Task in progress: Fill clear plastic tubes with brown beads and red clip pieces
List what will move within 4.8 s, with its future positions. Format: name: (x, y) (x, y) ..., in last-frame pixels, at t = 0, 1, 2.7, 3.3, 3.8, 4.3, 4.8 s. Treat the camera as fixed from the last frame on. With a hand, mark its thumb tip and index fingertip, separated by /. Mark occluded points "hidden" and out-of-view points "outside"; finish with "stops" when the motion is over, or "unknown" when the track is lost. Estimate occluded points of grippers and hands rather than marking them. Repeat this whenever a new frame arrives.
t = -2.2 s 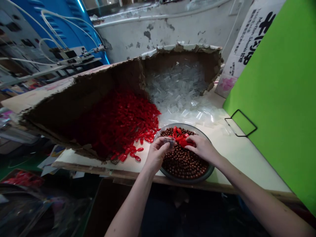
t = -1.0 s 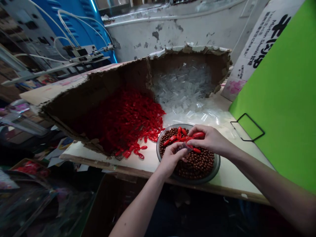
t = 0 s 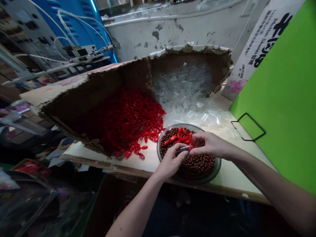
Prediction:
clear plastic tube: (184, 149) (195, 159) hidden hidden hidden hidden hidden
clear plastic tube: hidden hidden hidden (212, 128) (213, 143) (200, 155) (188, 152)
bunch of red clip pieces: (191, 140) (198, 155) hidden hidden hidden hidden hidden
left hand: (188, 152)/(190, 149) (196, 155)/(191, 156) (122, 176)/(118, 174) (196, 133)/(191, 121) (170, 114)/(171, 115) (185, 115)/(182, 111) (179, 139)/(183, 134)
right hand: (190, 154)/(194, 150) (191, 137)/(186, 141) (198, 125)/(196, 122) (215, 129)/(209, 126) (214, 144)/(210, 142) (202, 153)/(200, 157) (190, 156)/(188, 153)

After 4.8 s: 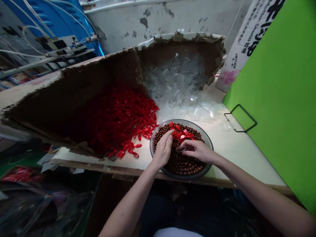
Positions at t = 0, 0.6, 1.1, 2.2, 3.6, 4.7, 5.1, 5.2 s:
clear plastic tube: (181, 149) (182, 141) (177, 141) (164, 135) (179, 149) (177, 149) (182, 151) (181, 152)
bunch of red clip pieces: hidden hidden hidden (181, 136) (192, 143) (183, 146) (186, 146) (184, 148)
left hand: (171, 137)/(176, 130) (181, 150)/(184, 141) (178, 144)/(180, 141) (166, 138)/(166, 137) (181, 154)/(185, 146) (180, 146)/(181, 151) (183, 148)/(183, 153) (182, 149)/(181, 153)
right hand: (183, 153)/(181, 150) (184, 148)/(185, 141) (190, 146)/(189, 146) (183, 141)/(183, 139) (192, 149)/(188, 144) (179, 142)/(182, 136) (184, 122)/(178, 124) (189, 118)/(182, 123)

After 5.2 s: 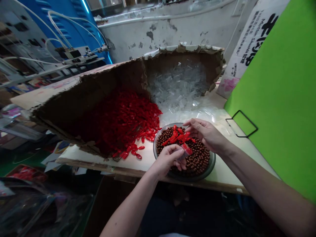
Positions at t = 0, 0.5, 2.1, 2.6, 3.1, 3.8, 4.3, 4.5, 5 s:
clear plastic tube: (184, 152) (193, 156) hidden hidden hidden hidden hidden hidden hidden
clear plastic tube: hidden hidden (204, 132) (195, 147) (186, 150) (184, 143) (187, 148) (188, 150) (179, 143)
bunch of red clip pieces: (187, 149) (196, 154) hidden hidden hidden hidden hidden hidden hidden
left hand: (185, 149)/(184, 154) (189, 145)/(189, 161) (112, 191)/(109, 190) (169, 149)/(172, 140) (169, 153)/(175, 143) (185, 150)/(184, 140) (187, 153)/(188, 144) (187, 155)/(188, 146) (181, 151)/(180, 140)
right hand: (191, 120)/(185, 125) (187, 127)/(178, 134) (202, 134)/(201, 128) (194, 147)/(194, 148) (183, 153)/(180, 151) (187, 147)/(184, 141) (193, 152)/(187, 144) (193, 154)/(190, 148) (192, 142)/(189, 139)

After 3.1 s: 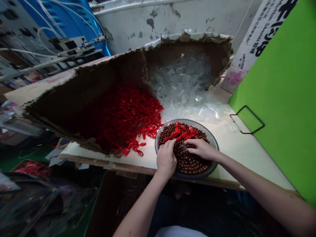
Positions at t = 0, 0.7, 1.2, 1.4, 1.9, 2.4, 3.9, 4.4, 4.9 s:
clear plastic tube: (189, 147) (187, 141) (191, 146) (192, 148) (183, 141) (178, 139) (183, 145) (186, 143) (187, 141)
left hand: (171, 151)/(177, 140) (188, 148)/(187, 138) (191, 151)/(192, 141) (191, 153)/(192, 143) (184, 149)/(183, 137) (178, 143)/(176, 138) (188, 145)/(187, 141) (190, 141)/(191, 138) (189, 139)/(188, 138)
right hand: (186, 150)/(183, 148) (190, 145)/(187, 139) (198, 150)/(191, 142) (197, 152)/(194, 146) (195, 140)/(192, 136) (192, 136)/(188, 132) (192, 146)/(186, 131) (192, 142)/(184, 130) (216, 133)/(206, 122)

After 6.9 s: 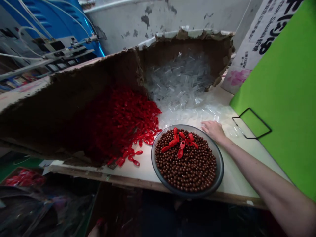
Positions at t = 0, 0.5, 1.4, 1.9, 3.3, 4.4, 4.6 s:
clear plastic tube: hidden (218, 130) (202, 157) (190, 163) (185, 155) (193, 160) (193, 162)
small clear plastic piece: hidden hidden (146, 152) hidden (148, 161) stops
right hand: (202, 127)/(201, 124) (218, 129)/(213, 127) (205, 158)/(198, 158) (187, 166)/(183, 165) (191, 149)/(188, 145) (196, 152)/(191, 148) (191, 165)/(188, 161)

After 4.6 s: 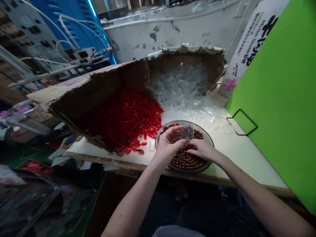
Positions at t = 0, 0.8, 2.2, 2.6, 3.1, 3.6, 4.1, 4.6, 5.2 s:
clear plastic tube: (187, 132) (189, 133) (169, 140) (179, 145) (173, 141) (178, 140) (180, 142) (179, 143) (178, 146)
bunch of red clip pieces: hidden hidden hidden hidden (185, 143) (187, 135) (185, 138) (183, 138) (189, 134)
left hand: (190, 140)/(186, 128) (191, 142)/(188, 129) (171, 142)/(170, 139) (181, 147)/(180, 144) (172, 142)/(172, 138) (179, 141)/(179, 138) (181, 143)/(183, 140) (181, 141)/(181, 140) (178, 143)/(178, 143)
right hand: (188, 149)/(186, 147) (189, 150)/(187, 150) (185, 145)/(185, 146) (184, 140)/(178, 138) (190, 144)/(189, 143) (189, 138)/(184, 131) (189, 143)/(183, 134) (187, 142)/(181, 133) (192, 136)/(187, 135)

